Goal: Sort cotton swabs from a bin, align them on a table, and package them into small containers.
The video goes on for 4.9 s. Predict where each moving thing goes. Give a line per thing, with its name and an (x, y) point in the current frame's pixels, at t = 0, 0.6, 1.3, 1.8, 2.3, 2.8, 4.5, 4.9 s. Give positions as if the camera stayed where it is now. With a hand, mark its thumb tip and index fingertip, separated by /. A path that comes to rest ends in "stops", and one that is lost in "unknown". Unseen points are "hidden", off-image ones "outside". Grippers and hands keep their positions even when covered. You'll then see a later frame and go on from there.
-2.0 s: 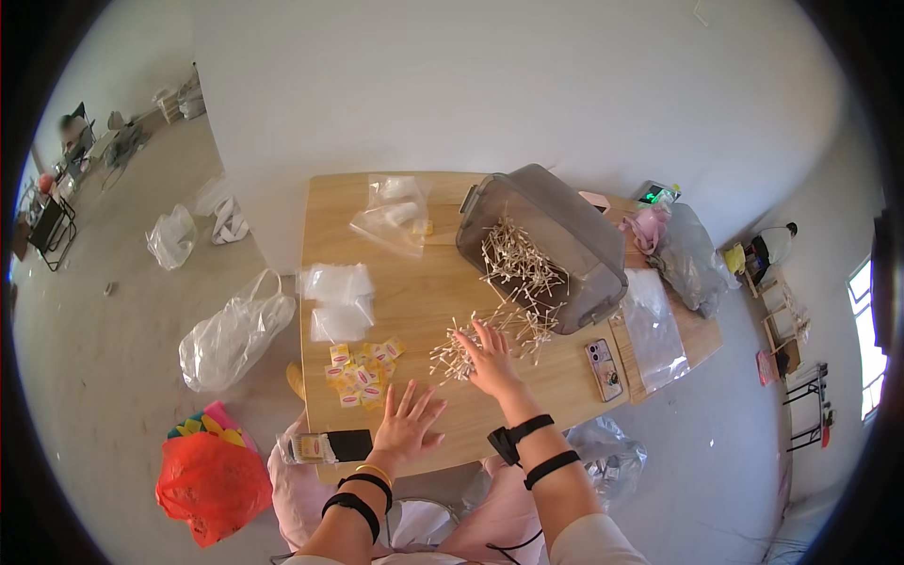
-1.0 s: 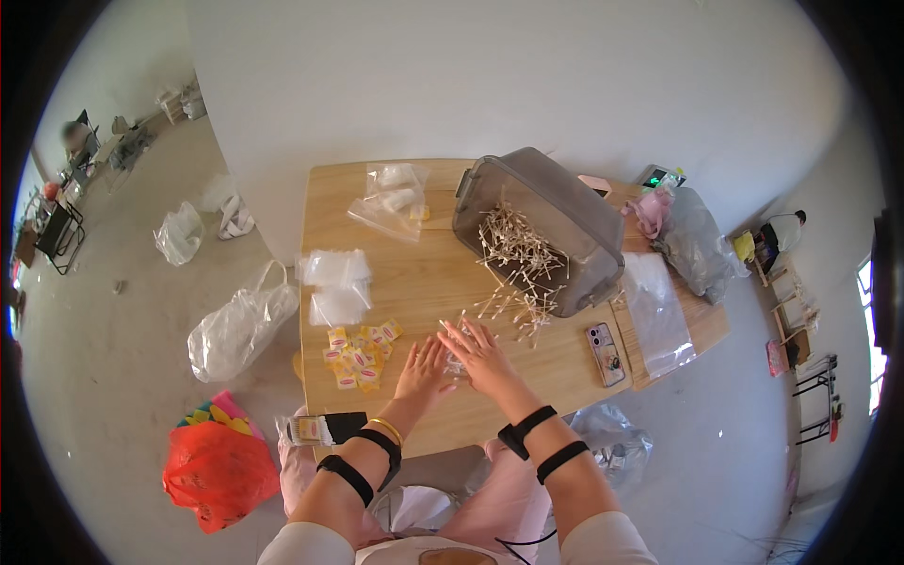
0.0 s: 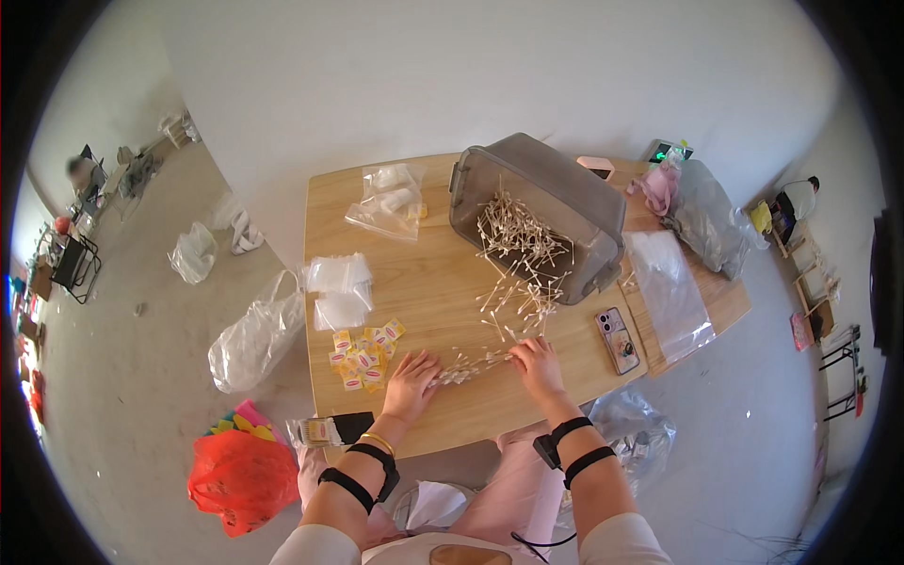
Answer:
small bunch of cotton swabs: (470, 369) (449, 374) (456, 363) (445, 371) (446, 372) (460, 370) (446, 367) (442, 371)
left hand: (436, 385)/(440, 368) (440, 395)/(427, 350) (452, 389)/(445, 331) (435, 384)/(427, 348) (441, 401)/(429, 350) (460, 389)/(454, 353) (450, 389)/(432, 345) (441, 391)/(420, 349)
right hand: (512, 360)/(512, 353) (472, 367)/(466, 347) (475, 370)/(483, 338) (466, 355)/(454, 343) (477, 366)/(468, 351) (496, 362)/(490, 341) (479, 372)/(479, 359) (475, 379)/(475, 365)

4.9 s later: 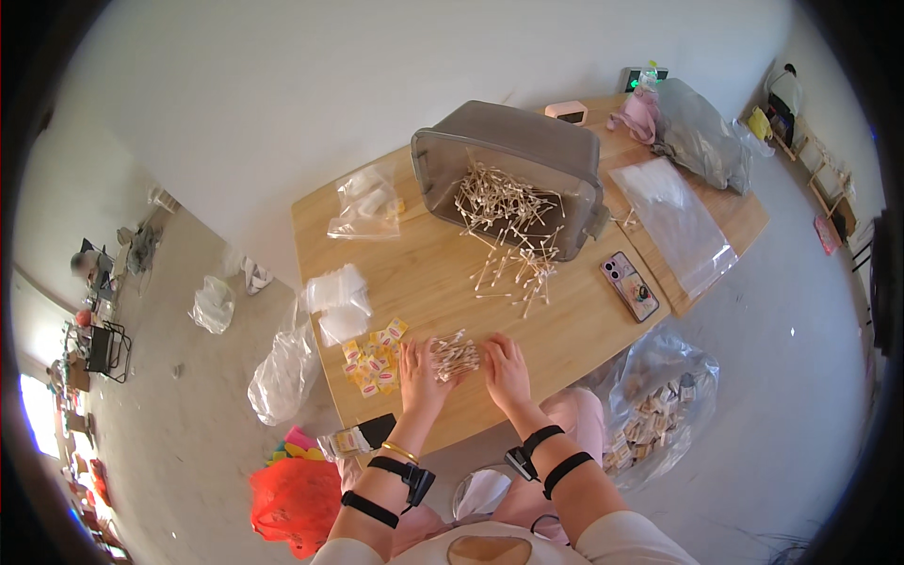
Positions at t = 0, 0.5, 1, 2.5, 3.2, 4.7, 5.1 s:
left hand: (460, 376)/(429, 339) (448, 343)/(426, 317) (456, 372)/(441, 334) (473, 366)/(451, 326) (475, 366)/(443, 315) (467, 387)/(445, 334) (474, 356)/(447, 319)

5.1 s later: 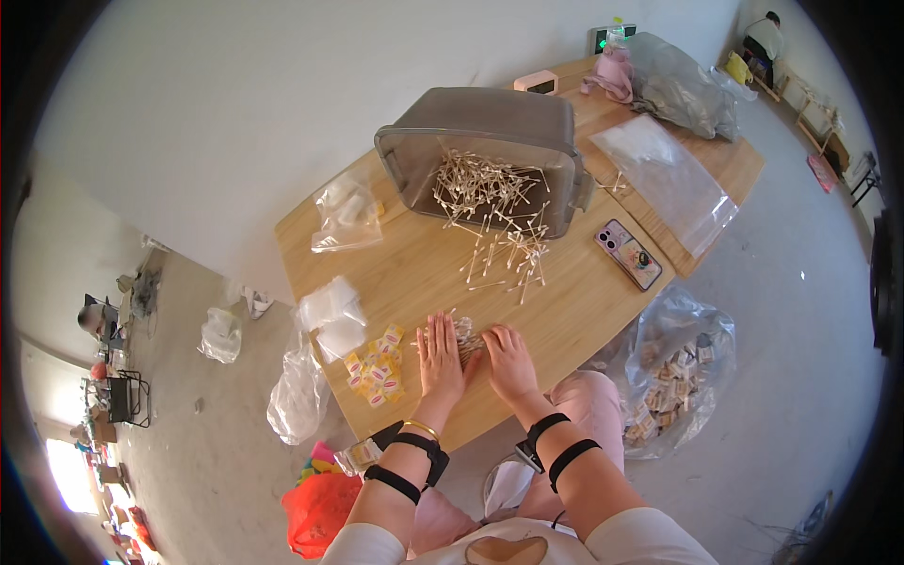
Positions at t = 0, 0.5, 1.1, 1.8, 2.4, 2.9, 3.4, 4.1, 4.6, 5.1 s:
small bunch of cotton swabs: (462, 339) (461, 332) (460, 340) (457, 345) (458, 340) (455, 336) (452, 331) (443, 331) (454, 346) (454, 345)
left hand: (478, 351)/(445, 317) (478, 341)/(441, 305) (470, 362)/(436, 323) (472, 371)/(436, 320) (478, 361)/(441, 316) (480, 351)/(439, 315) (473, 338)/(439, 309) (485, 362)/(453, 332) (439, 336)/(427, 298) (432, 335)/(434, 320)
right hand: (491, 354)/(486, 335) (491, 353)/(487, 331) (487, 352)/(481, 324) (480, 339)/(481, 311) (489, 345)/(487, 321) stops

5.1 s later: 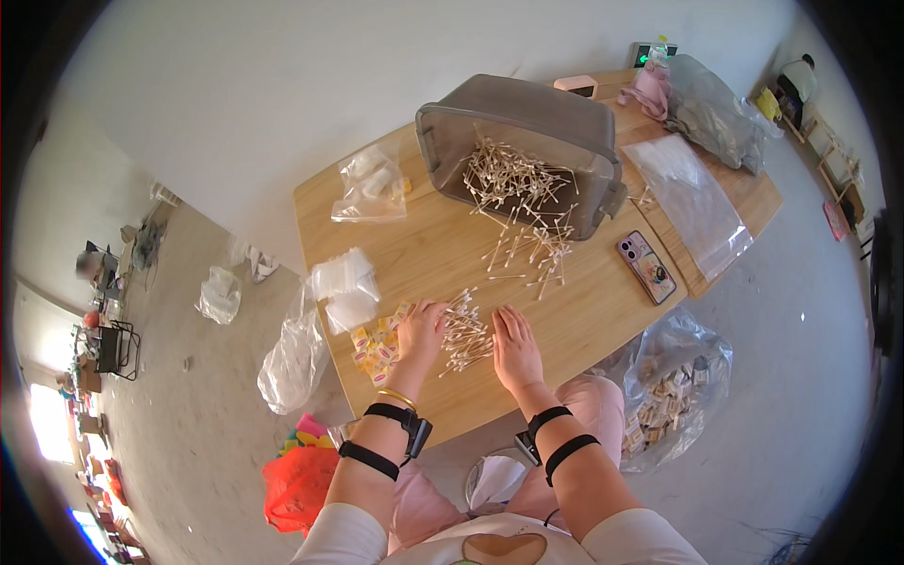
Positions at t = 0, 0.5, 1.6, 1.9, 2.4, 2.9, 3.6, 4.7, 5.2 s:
left hand: (442, 321)/(447, 305) (491, 350)/(466, 312) (475, 368)/(457, 329) (483, 377)/(464, 337) (476, 371)/(454, 337) (477, 360)/(462, 332) (471, 366)/(452, 338) (479, 361)/(453, 330) (480, 358)/(456, 330)
right hand: (496, 338)/(497, 312) (499, 340)/(499, 313) (496, 339)/(495, 313) (498, 333)/(498, 311) (499, 364)/(482, 343) (516, 357)/(507, 340) (476, 347)/(475, 337) (494, 330)/(498, 323) (485, 322)/(479, 318)

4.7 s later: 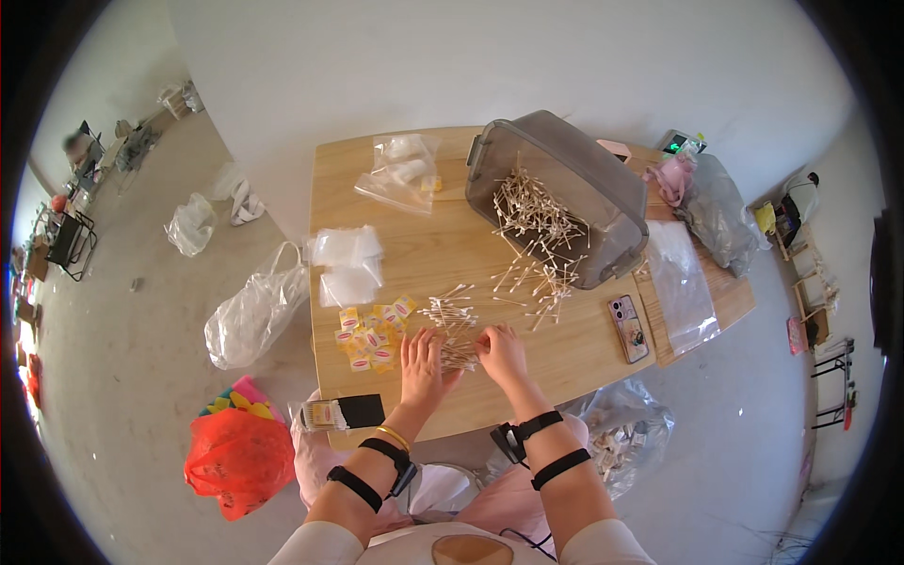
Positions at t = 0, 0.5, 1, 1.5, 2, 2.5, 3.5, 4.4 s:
left hand: (458, 372)/(444, 336) (460, 370)/(448, 337) (458, 369)/(447, 329) (459, 371)/(452, 331) (466, 360)/(454, 315) unknown
right hand: (477, 347)/(483, 342) (474, 337)/(470, 332) (492, 337)/(489, 330) (505, 345)/(503, 338) (499, 349)/(500, 341) stops

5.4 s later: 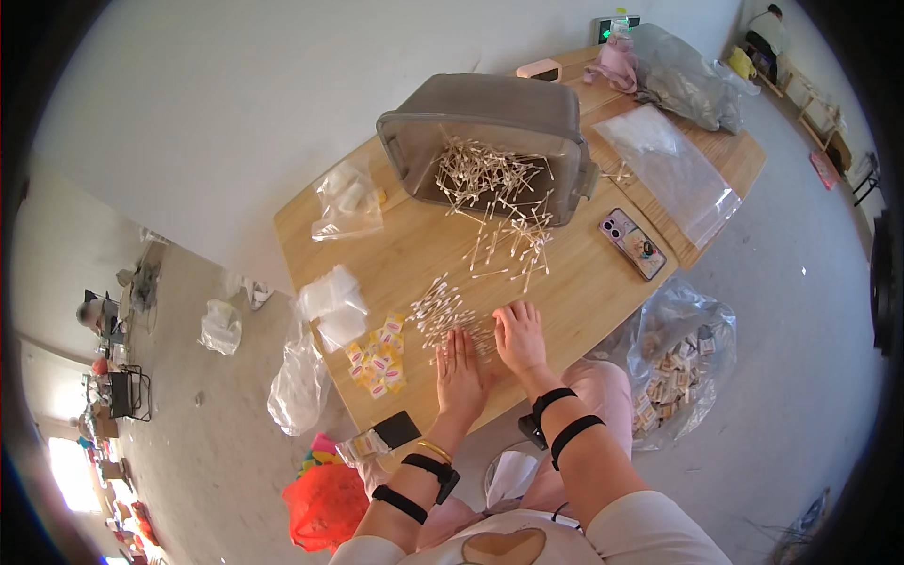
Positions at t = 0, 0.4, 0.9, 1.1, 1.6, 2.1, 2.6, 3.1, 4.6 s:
left hand: (494, 364)/(460, 330) (495, 363)/(460, 330) (500, 365)/(463, 330) (496, 360)/(459, 325) (497, 375)/(463, 336) (503, 380)/(467, 339) (489, 365)/(448, 324) unknown
right hand: (500, 324)/(498, 317) (499, 324)/(499, 318) (499, 323)/(499, 317) (500, 323)/(498, 317) (499, 322)/(499, 317) (502, 324)/(497, 313) (482, 353)/(485, 317) (497, 341)/(501, 308) (491, 342)/(495, 311)

